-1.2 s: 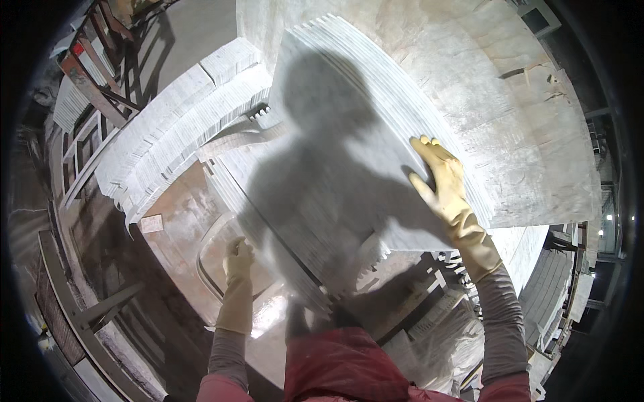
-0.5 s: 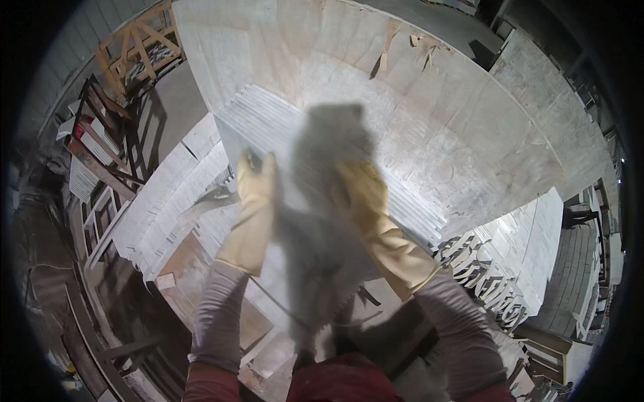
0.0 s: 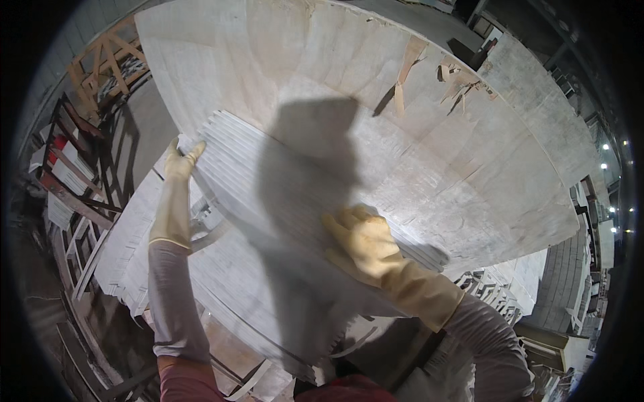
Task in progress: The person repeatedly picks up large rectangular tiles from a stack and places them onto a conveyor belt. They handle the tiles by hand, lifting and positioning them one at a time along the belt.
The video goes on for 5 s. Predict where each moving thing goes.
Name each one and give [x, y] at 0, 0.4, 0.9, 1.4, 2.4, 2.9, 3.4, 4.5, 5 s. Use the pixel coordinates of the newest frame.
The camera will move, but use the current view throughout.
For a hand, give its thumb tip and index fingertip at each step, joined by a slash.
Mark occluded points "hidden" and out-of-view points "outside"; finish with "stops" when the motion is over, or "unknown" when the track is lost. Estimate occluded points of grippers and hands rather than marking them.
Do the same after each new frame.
white-grey rectangular marble tile: [277, 244] [274, 248] [274, 244] [265, 267] [277, 267] [273, 230] [291, 233] [351, 265] [300, 300]
left hand: [204, 141]/[181, 138] [198, 143]/[193, 142] [196, 145]/[186, 149] [175, 167]/[159, 175] [284, 264]/[241, 259] [292, 234]/[255, 236] [307, 322]/[303, 312] [338, 339]/[343, 329] [296, 376]/[314, 363]
right hand: [336, 248]/[331, 214] [330, 249]/[333, 219] [332, 246]/[333, 217] [333, 245]/[333, 216] [324, 261]/[323, 235] [322, 294]/[319, 272] [299, 281]/[310, 259] [338, 347]/[337, 327] outside/[290, 400]

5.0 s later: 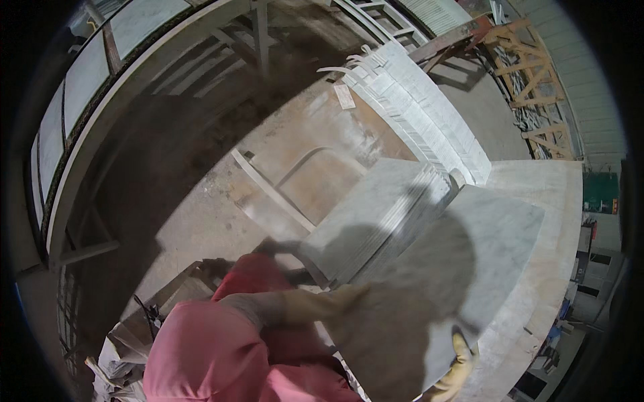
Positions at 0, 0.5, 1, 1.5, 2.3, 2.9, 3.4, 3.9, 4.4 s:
white-grey rectangular marble tile: [438, 291] [497, 212] [410, 46] outside outside outside outside outside outside
left hand: [371, 287]/[370, 296] [371, 226]/[370, 230] [279, 132]/[306, 142] [175, 59]/[197, 58] [162, 23]/[176, 32] [171, 16]/[179, 24] [183, 19]/[187, 26] outside/[178, 8] [142, 23]/[144, 29]
right hand: [456, 333]/[457, 321] [487, 326]/[495, 301] [435, 262]/[448, 214] outside outside outside outside outside outside

